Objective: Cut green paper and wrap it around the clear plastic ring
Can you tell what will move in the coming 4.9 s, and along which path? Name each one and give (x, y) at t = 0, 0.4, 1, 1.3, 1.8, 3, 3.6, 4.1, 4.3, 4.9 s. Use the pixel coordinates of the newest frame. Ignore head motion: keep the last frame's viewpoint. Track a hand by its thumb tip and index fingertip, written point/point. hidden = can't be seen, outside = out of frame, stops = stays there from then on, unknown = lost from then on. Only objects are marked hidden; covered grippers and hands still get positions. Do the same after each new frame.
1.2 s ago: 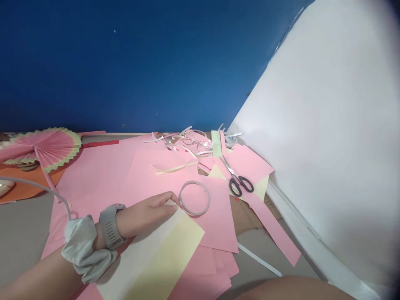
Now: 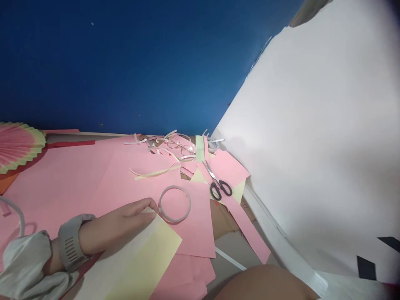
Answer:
thin white tape ring: (174, 204) (174, 204) (174, 204) (171, 203) (183, 191) (178, 196) (178, 195) (199, 176) (195, 179) (177, 194)
yellow paper with glossy white band: (134, 262) (128, 268) (115, 281) (136, 258) (148, 259) (143, 262) (147, 265) (151, 264) (157, 260) (155, 259)
green paper rectangle: hidden hidden hidden hidden hidden (134, 222) (146, 224) outside outside outside
left hand: (161, 209)/(155, 222) (159, 210)/(155, 221) (156, 216)/(156, 218) (155, 214)/(155, 218) (155, 239)/(159, 230) (119, 244)/(115, 245) (129, 272)/(138, 242) (145, 232)/(160, 203) (140, 277)/(141, 232) (146, 250)/(134, 228)

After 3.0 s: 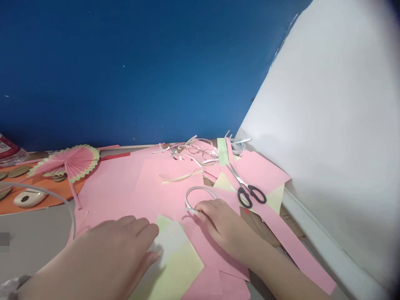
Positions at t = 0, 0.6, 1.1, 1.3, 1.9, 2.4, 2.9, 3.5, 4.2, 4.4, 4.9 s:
thin white tape ring: (201, 201) (201, 200) (221, 181) (218, 184) (200, 200) (233, 179) (226, 182) (220, 185) (221, 184) (211, 191) (208, 194)
yellow paper with glossy white band: (172, 262) (176, 266) (179, 265) (184, 263) (182, 262) (201, 206) (194, 209) (192, 209) (173, 208) stops
green paper rectangle: (162, 223) (172, 226) outside outside outside (170, 257) (165, 259) (152, 272) (204, 270) (204, 266) (198, 240)
left hand: (151, 240)/(148, 242) (160, 268)/(167, 242) (172, 234)/(184, 207) (169, 276)/(168, 234) (173, 251)/(163, 229) (167, 276)/(164, 246) (144, 255)/(169, 216) (171, 225)/(170, 228) (179, 299)/(205, 266) outside/(216, 256) (201, 265)/(199, 230)
right hand: (199, 211)/(201, 223) (197, 209)/(207, 224) (223, 197)/(219, 200) (219, 197)/(216, 202) (200, 216)/(200, 222) (229, 186)/(225, 184) (222, 189)/(217, 190) (218, 191)/(214, 192) (219, 192)/(212, 191) (211, 197)/(204, 198) (203, 203)/(197, 207)

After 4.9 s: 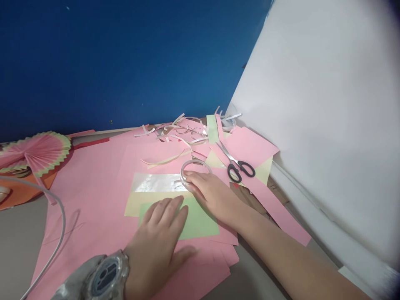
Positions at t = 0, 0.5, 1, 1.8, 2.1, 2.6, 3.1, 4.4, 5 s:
green paper rectangle: (188, 219) (185, 236) (185, 235) (182, 245) (182, 245) (178, 251) (183, 248) (185, 247) (186, 223)
left hand: (191, 242)/(189, 210) (185, 219)/(177, 216) (185, 208)/(179, 221) (187, 220)/(179, 219) (184, 213)/(178, 225) (177, 211)/(169, 226) (183, 231)/(170, 233) (174, 253)/(174, 228) (177, 224)/(166, 215)
right hand: (191, 183)/(185, 188) (191, 185)/(184, 187) (190, 185)/(183, 186) (190, 185)/(181, 183) (190, 185)/(182, 184) (192, 187)/(181, 183) (191, 186)/(182, 183) (190, 186)/(182, 183) (197, 180)/(190, 179)

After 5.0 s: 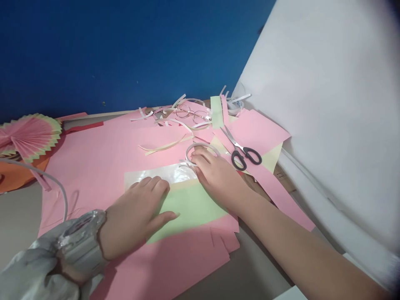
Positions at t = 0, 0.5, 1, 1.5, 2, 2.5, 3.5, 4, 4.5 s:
thin white tape ring: (202, 156) (209, 148) (191, 171) (181, 183) (181, 185) (174, 192) (177, 191) (178, 194) (182, 193)
yellow paper with glossy white band: (168, 178) (168, 178) (158, 185) (153, 190) (152, 191) (145, 201) (157, 207) (161, 208) (157, 204)
green paper rectangle: (186, 210) (176, 222) (176, 222) (176, 222) (176, 222) (176, 222) (176, 222) (186, 229) (180, 226)
left hand: (177, 211)/(166, 201) (139, 274)/(153, 212) (169, 256)/(168, 211) (170, 265)/(172, 213) (161, 251)/(162, 221) (145, 229)/(149, 239) (152, 282)/(154, 290) outside/(194, 260) (167, 278)/(181, 259)
right hand: (199, 166)/(191, 165) (207, 153)/(205, 159) (192, 183)/(196, 196) (176, 200)/(180, 208) (173, 201)/(178, 207) (175, 211)/(176, 219) (175, 206)/(180, 211) (174, 212)/(181, 218) (185, 216)/(183, 223)

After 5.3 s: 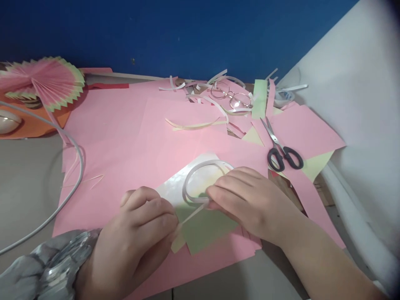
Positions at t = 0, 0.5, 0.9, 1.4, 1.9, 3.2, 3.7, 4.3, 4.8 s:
thin white tape ring: (208, 182) (227, 170) (231, 171) (232, 168) stops
yellow paper with glossy white band: (188, 192) (188, 192) (188, 192) (188, 192) (198, 171) (193, 178) stops
left hand: (168, 226)/(179, 234) (173, 219)/(183, 227) (174, 217)/(186, 221) (179, 223)/(187, 206) (188, 247)/(195, 202) (198, 294)/(203, 230) (197, 283)/(203, 229) (192, 269)/(204, 229) (189, 262)/(204, 229)
right hand: (215, 197)/(214, 200) (235, 190)/(242, 193) (203, 215)/(191, 209) (206, 206)/(213, 218) (210, 211)/(218, 224) (198, 195)/(208, 209) (199, 197)/(210, 209) (198, 196)/(210, 207) (201, 198)/(212, 207)

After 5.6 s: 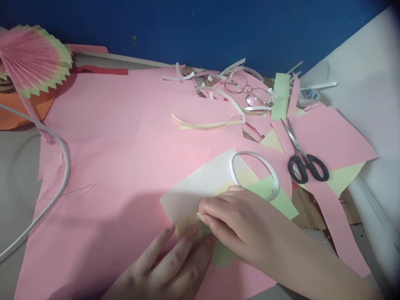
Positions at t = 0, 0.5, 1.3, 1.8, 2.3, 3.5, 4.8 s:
left hand: (191, 274)/(213, 250) (184, 273)/(207, 254) (202, 282)/(198, 235) (205, 276)/(199, 230) (207, 274)/(200, 231) (204, 268)/(200, 227) (202, 263)/(200, 228)
right hand: (208, 213)/(226, 226) (207, 214)/(226, 227) (212, 217)/(229, 227) (205, 218)/(213, 230) (208, 215)/(217, 227) (213, 220)/(224, 227) (215, 217)/(220, 225)

